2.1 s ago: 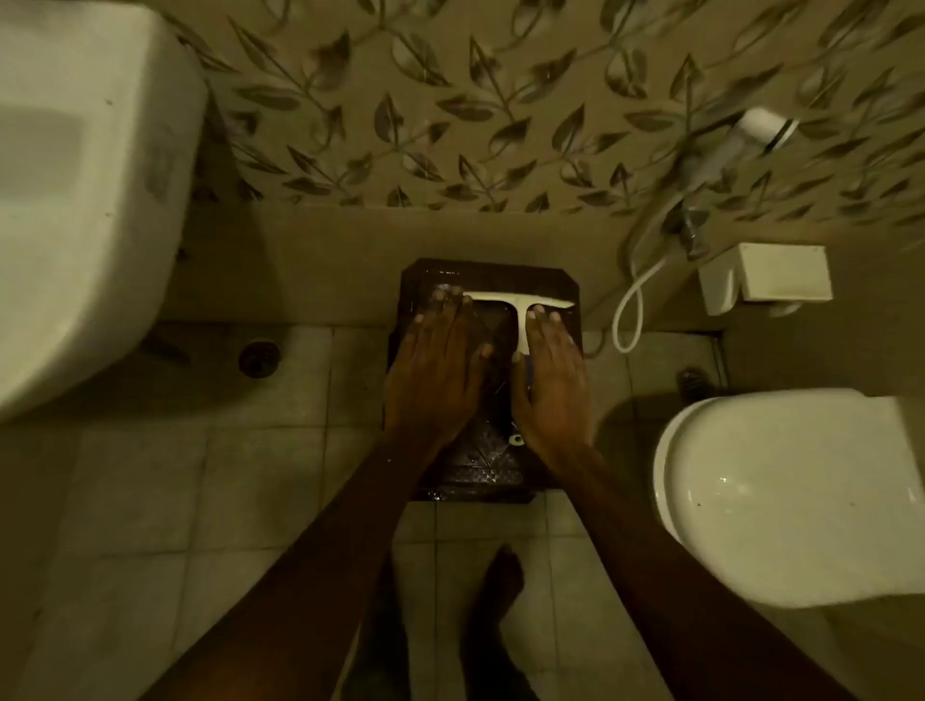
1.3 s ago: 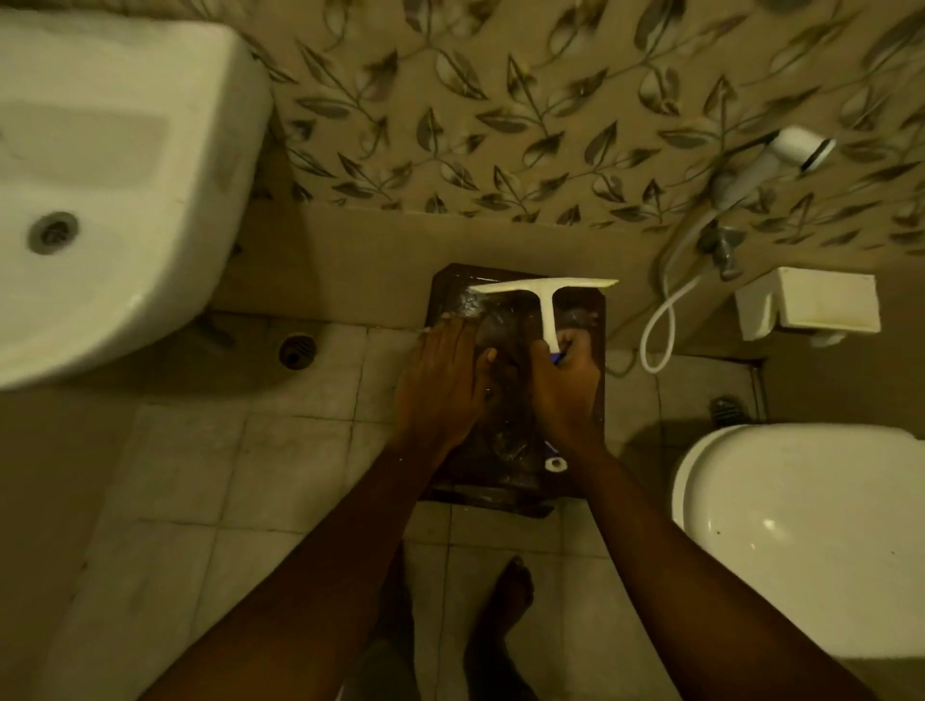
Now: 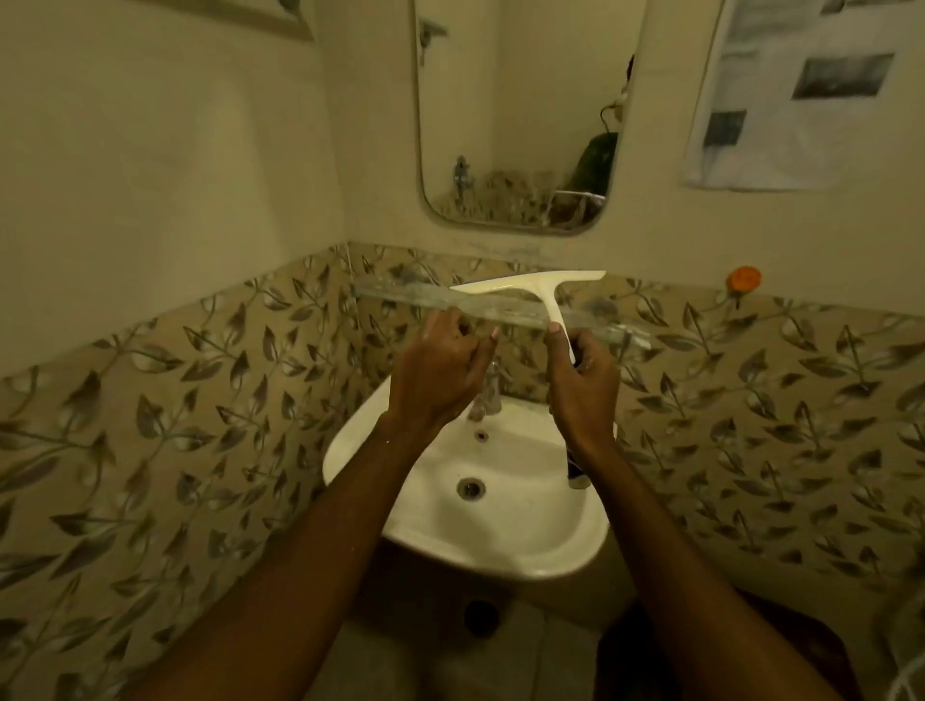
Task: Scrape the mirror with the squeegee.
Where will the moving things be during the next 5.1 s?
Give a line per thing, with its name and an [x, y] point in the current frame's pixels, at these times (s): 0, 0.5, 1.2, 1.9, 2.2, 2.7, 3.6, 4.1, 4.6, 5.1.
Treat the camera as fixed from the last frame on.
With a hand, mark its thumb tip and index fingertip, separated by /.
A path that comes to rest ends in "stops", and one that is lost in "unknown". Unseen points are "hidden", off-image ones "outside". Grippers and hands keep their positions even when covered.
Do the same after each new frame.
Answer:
white squeegee with blue striped handle: [558, 321] [552, 150] outside outside outside outside outside outside [595, 6] [601, 13]
left hand: [491, 328]/[468, 350] [451, 139]/[441, 140] outside outside/[417, 1] outside/[417, 10] outside/[417, 16] outside/[420, 28] outside/[421, 33] outside/[420, 36] [417, 61]/[421, 98]
right hand: [557, 323]/[552, 359] [545, 146]/[536, 171] outside outside/[558, 11] outside outside outside outside/[566, 13] outside/[561, 35] outside/[569, 37]

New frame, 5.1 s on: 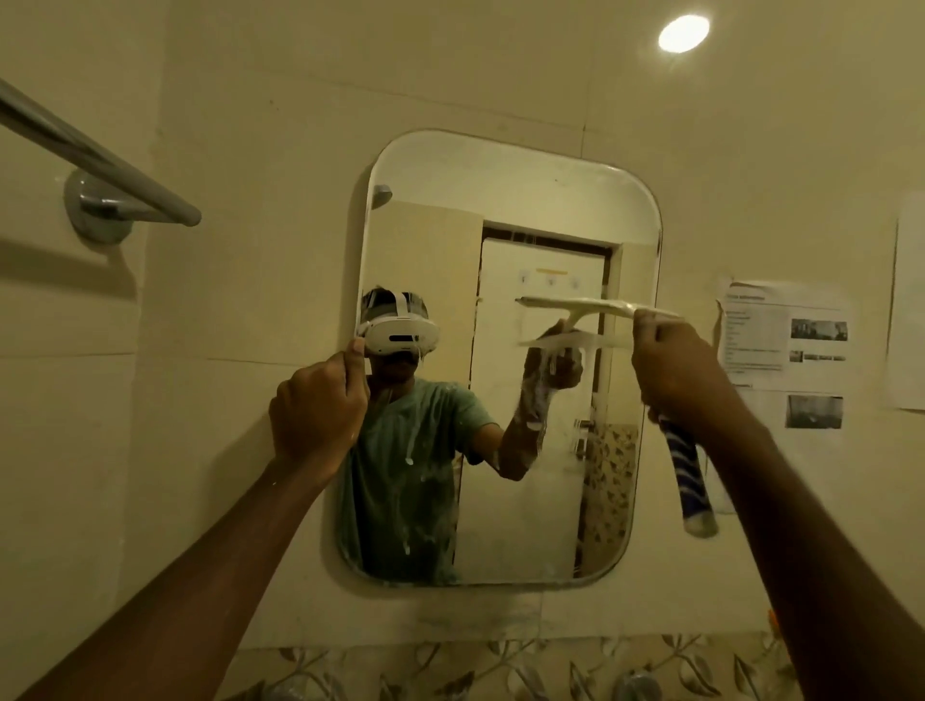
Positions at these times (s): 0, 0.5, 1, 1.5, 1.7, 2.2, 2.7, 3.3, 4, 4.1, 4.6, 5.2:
white squeegee with blue striped handle: [647, 335] [642, 377] [614, 508] [617, 503] [607, 546] [614, 557] [619, 522] [626, 544] [597, 622] [579, 641] [543, 650] [547, 633]
left hand: [355, 343]/[348, 389] [355, 354]/[346, 392] [354, 361]/[343, 391] [350, 365]/[340, 401] [347, 383]/[339, 424] [341, 393]/[334, 436] [341, 407]/[336, 444] [342, 409]/[336, 447] stops
right hand: [635, 309]/[623, 358] [628, 354]/[619, 402] [603, 488]/[588, 537] [608, 488]/[591, 532] [597, 523]/[578, 573] [606, 542]/[588, 583] [612, 507]/[591, 548] [621, 524]/[603, 572] [598, 601]/[580, 663] [580, 621]/[557, 679] [549, 632]/[511, 687] [552, 616]/[523, 677]

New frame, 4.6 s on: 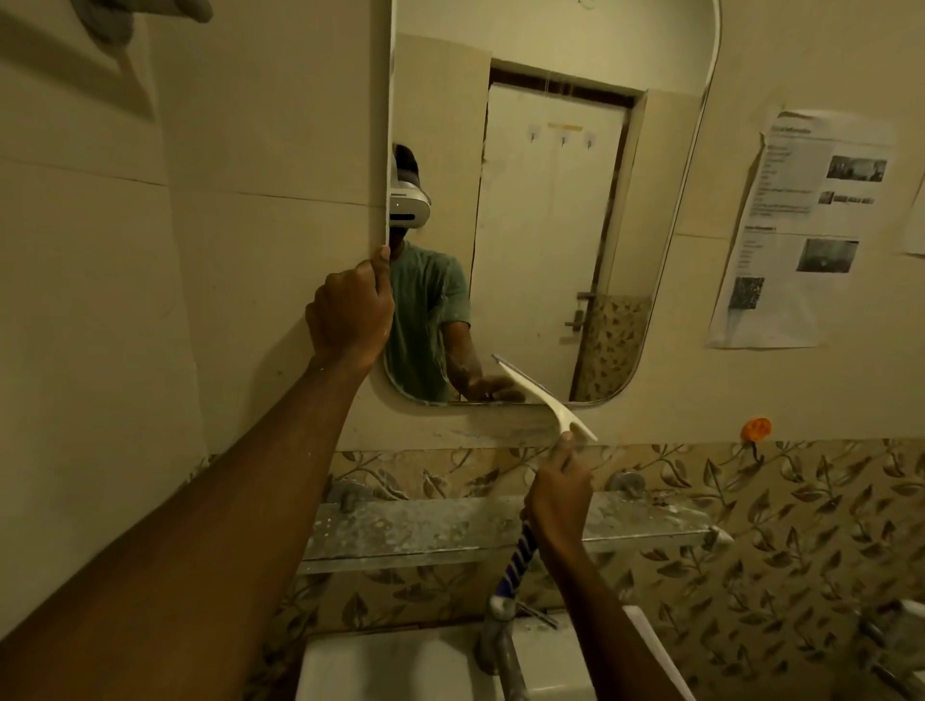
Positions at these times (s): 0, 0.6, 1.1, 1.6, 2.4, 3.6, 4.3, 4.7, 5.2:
white squeegee with blue striped handle: [561, 445] [566, 432] [581, 389] [617, 54] outside outside [547, 24] [557, 45] [598, 88]
left hand: [383, 247]/[374, 286] [382, 248]/[373, 290] [376, 221]/[365, 270] [372, 30]/[383, 54] [368, 50]/[382, 71] [370, 52]/[389, 84] [342, 14]/[394, 78] [363, 32]/[390, 81] [373, 39]/[386, 87]
right hand: [567, 432]/[534, 471] [571, 420]/[545, 461] [582, 378]/[552, 416] [625, 3]/[590, 82] outside outside outside/[530, 27] outside/[537, 75] [586, 43]/[577, 117]

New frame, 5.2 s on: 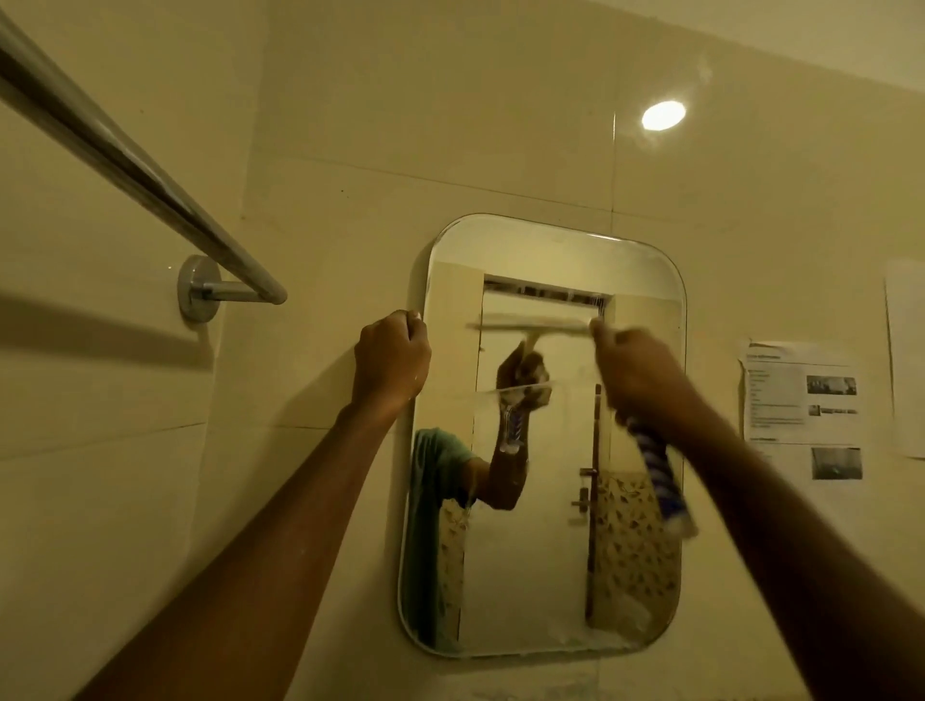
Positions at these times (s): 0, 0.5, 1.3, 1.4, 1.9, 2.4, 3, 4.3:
white squeegee with blue striped handle: [604, 350] [621, 408] [579, 328] [567, 291] [541, 457] [540, 520] [600, 475] [573, 537]
left hand: [410, 307]/[418, 338] [412, 307]/[414, 335] [404, 326]/[409, 359] [402, 326]/[412, 359] [402, 336]/[412, 373] [407, 382]/[406, 413] [406, 373]/[408, 415] [418, 334]/[413, 351]
right hand: [590, 318]/[589, 370] [606, 382]/[601, 430] [572, 298]/[558, 346] [559, 261]/[548, 292] [530, 429]/[518, 486] [534, 497]/[527, 558] [594, 444]/[578, 503] [570, 524]/[557, 587]

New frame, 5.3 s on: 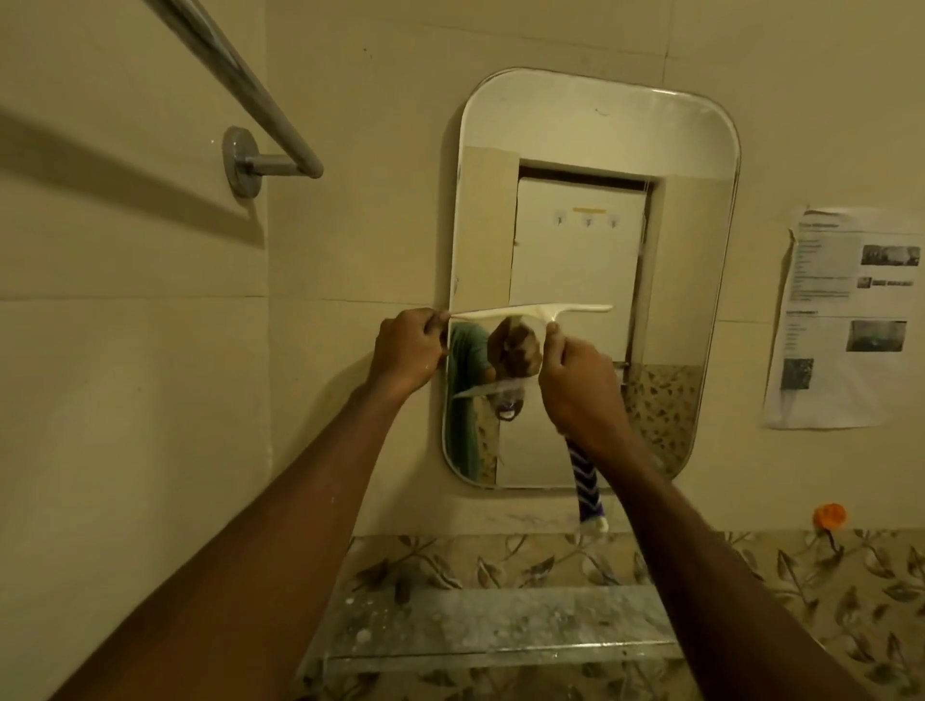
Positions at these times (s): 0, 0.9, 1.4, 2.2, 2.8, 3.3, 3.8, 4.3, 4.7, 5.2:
white squeegee with blue striped handle: [555, 344] [565, 457] [638, 350] [619, 474] [605, 504] [629, 500] [584, 459] [554, 472] [536, 503] [536, 505]
right hand: [550, 321]/[533, 367] [562, 453]/[546, 495] [638, 336]/[616, 385] [617, 466]/[601, 513] [613, 492]/[581, 512] [640, 487]/[610, 495] [589, 445]/[558, 481] [555, 466]/[537, 510] [536, 500]/[521, 547] [534, 504]/[523, 547]

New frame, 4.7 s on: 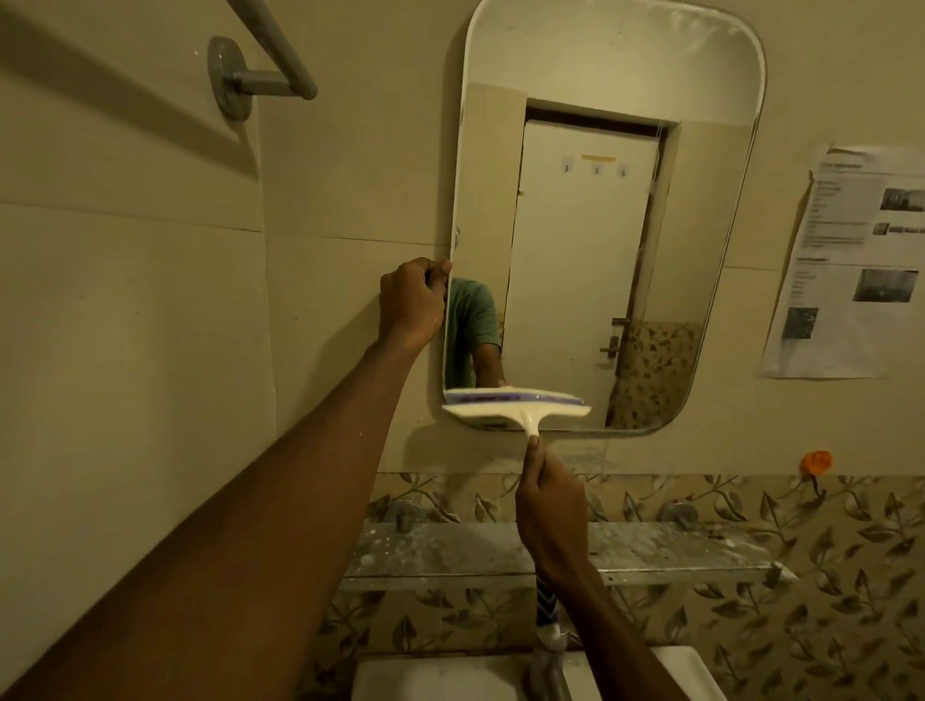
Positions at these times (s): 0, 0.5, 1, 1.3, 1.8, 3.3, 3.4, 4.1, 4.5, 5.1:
white squeegee with blue striped handle: [533, 442] [533, 444] [565, 430] [568, 472] [664, 282] [739, 27] [715, 127] [706, 228] [737, 75] [749, 136]
left hand: [446, 256]/[445, 278] [446, 257]/[444, 277] [446, 256]/[444, 277] [448, 257]/[444, 278] [463, 147]/[451, 154] [477, 37]/[458, 100] stops
right hand: [533, 439]/[517, 482] [530, 443]/[519, 483] [562, 431]/[552, 472] [565, 472]/[558, 515] [656, 274]/[648, 275] outside/[723, 40] [699, 95]/[692, 156] [692, 214]/[685, 261] [733, 55]/[718, 61] [731, 116]/[718, 161]

